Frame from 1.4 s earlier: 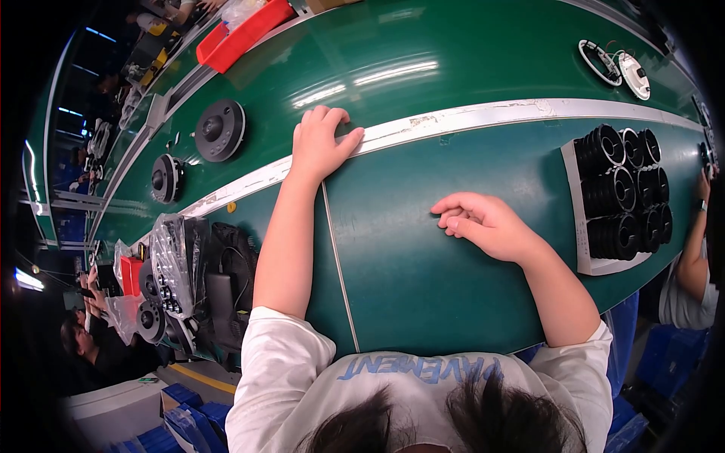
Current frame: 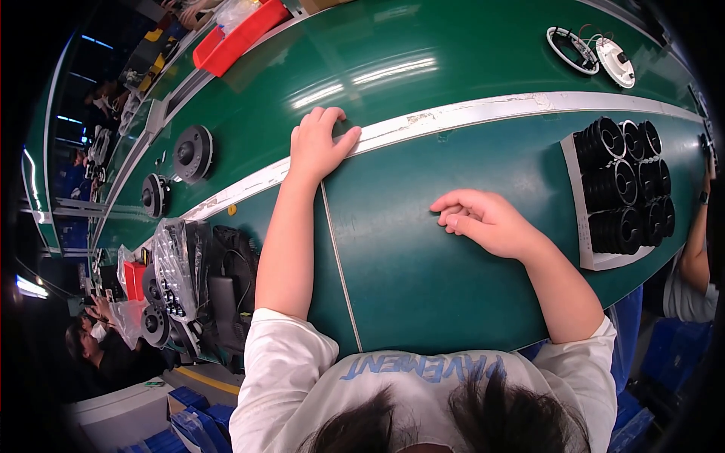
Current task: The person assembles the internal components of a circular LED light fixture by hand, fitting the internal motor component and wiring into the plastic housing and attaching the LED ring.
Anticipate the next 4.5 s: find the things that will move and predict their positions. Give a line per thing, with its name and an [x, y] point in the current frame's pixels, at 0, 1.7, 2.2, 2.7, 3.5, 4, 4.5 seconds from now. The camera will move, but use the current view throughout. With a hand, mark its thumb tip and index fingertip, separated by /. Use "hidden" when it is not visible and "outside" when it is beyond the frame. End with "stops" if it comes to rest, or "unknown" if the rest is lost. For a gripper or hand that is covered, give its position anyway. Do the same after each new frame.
left hand: [357, 133]/[343, 122] [349, 127]/[335, 119] [348, 127]/[335, 120] [347, 127]/[333, 121] [344, 127]/[331, 129] stops

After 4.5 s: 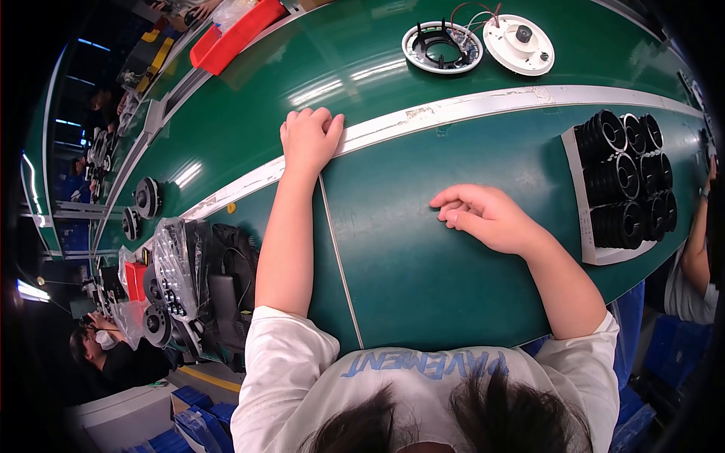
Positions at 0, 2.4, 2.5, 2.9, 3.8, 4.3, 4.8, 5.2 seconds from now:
round black housing with white LED ring: [442, 48] [442, 48] [442, 48] [330, 83] [293, 67] [353, 122] [377, 259] [368, 193]
white round plate with motor and wires: [519, 44] [519, 44] [519, 44] [519, 44] [381, 69] [496, 191] [465, 300] [446, 276]
left hand: [340, 121]/[328, 129] [342, 121]/[330, 94] [339, 121]/[327, 96] [330, 119]/[316, 102] [301, 99]/[275, 90] [326, 144]/[283, 112] [329, 285]/[262, 251] [382, 395]/[336, 228]

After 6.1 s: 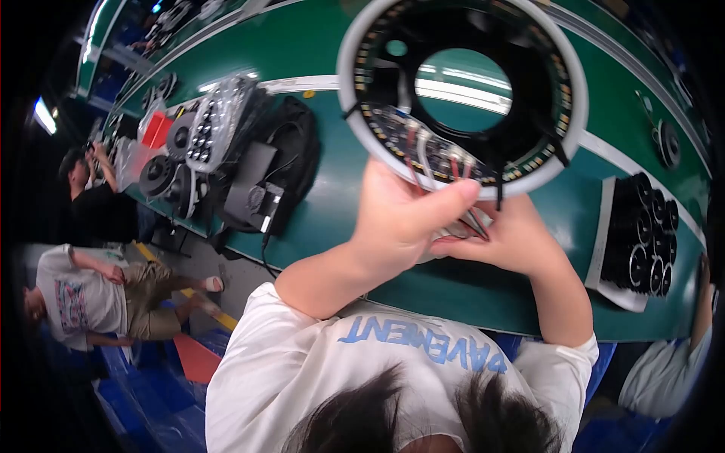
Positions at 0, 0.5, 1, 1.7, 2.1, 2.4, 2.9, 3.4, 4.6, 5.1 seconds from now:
round black housing with white LED ring: [462, 91] [495, 106] [426, 89] [448, 115] [431, 109] [436, 115] [432, 122] [440, 123] stops
white round plate with motor and wires: [459, 229] [454, 231] [446, 233] [478, 221] [469, 213] [470, 217] [466, 218] [473, 217] [515, 208] [508, 213]
left hand: [475, 183]/[464, 135] [494, 209]/[470, 134] [444, 168]/[430, 120] [448, 166]/[421, 125] [433, 166]/[412, 128] [435, 172]/[411, 132] [445, 187]/[421, 139] [422, 163]/[430, 138] [412, 170]/[394, 134] [423, 178]/[402, 136]
right hand: [442, 257]/[442, 182] [446, 254]/[455, 206] [451, 223]/[459, 210] [476, 207]/[483, 186] [480, 198]/[481, 180] [476, 190]/[481, 182] [475, 185]/[479, 179] [481, 182]/[483, 176] [514, 179]/[519, 162] [631, 194]/[644, 167]

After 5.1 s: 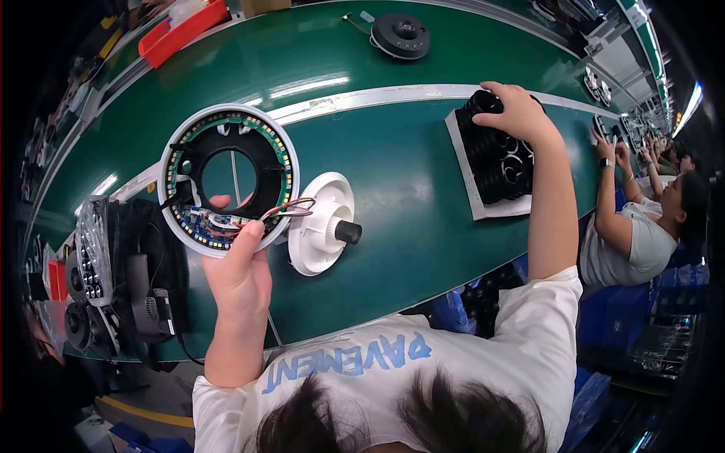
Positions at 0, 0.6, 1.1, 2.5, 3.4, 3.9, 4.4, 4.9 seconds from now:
round black housing with white LED ring: [229, 180] [249, 179] [237, 185] [253, 194] [326, 218] [307, 217] [310, 217] [328, 217]
white round plate with motor and wires: [322, 223] [321, 231] [306, 250] [362, 212] [431, 213] [348, 228] [360, 230] [400, 230]
black plastic cylindrical sleeve: [487, 106] [323, 117] [243, 182] [251, 191] [328, 215] stops
left hand: [255, 225]/[224, 195] [275, 228]/[243, 189] [276, 225]/[246, 184] [289, 266]/[248, 222] [345, 264]/[327, 223] [342, 267]/[325, 219] [349, 267]/[322, 216] [353, 270]/[323, 218]
right hand: [483, 114]/[487, 84] [337, 156]/[294, 84] [288, 200]/[269, 194] [352, 236]/[312, 240] [462, 229]/[431, 206] [468, 205]/[418, 188] [399, 232]/[389, 180] [450, 207]/[402, 171]

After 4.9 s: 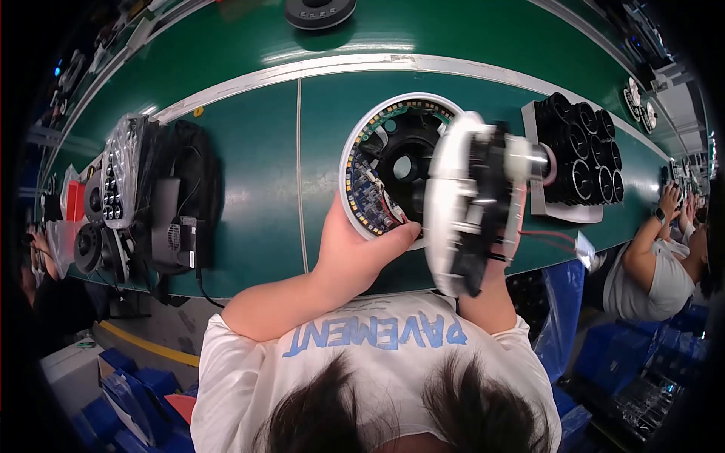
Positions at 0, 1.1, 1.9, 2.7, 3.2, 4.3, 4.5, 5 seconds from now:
round black housing with white LED ring: [403, 170] [408, 172] [414, 172] [419, 180] [418, 180] hidden hidden hidden
white round plate with motor and wires: [472, 202] [469, 198] [465, 202] [465, 191] [469, 184] [449, 201] [449, 209] [434, 206]
left hand: [418, 231]/[396, 170] [429, 244]/[393, 179] [440, 250]/[398, 170] [436, 271]/[406, 166] [436, 282]/[410, 161] [391, 219]/[418, 191] [399, 225]/[417, 193] [383, 217]/[399, 185]
right hand: [526, 192]/[487, 144] [495, 239]/[518, 159] [498, 237]/[522, 153] [511, 217]/[517, 142] [515, 191]/[498, 142] unknown

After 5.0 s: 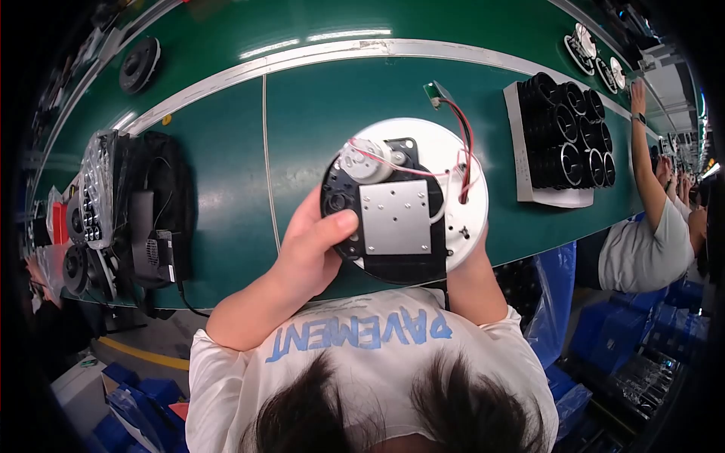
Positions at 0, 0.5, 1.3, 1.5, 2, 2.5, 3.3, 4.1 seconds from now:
round black housing with white LED ring: hidden hidden [380, 173] [359, 171] [318, 40] [287, 6] [267, 12] [234, 27]
white round plate with motor and wires: [408, 199] [394, 192] [398, 213] [378, 203] [347, 68] [306, 15] [296, 18] [263, 26]
left hand: [350, 218]/[369, 180] [348, 211]/[356, 171] [372, 253]/[340, 182] [351, 242]/[318, 171] [313, 103]/[290, 34] [289, 37]/[290, 0] [282, 26]/[270, 12] [338, 68]/[343, 59]
right hand: [473, 174]/[427, 146] [458, 202]/[424, 148] [452, 197]/[421, 156] [418, 190]/[402, 167] [366, 294]/[334, 256] [345, 294]/[309, 283] unknown

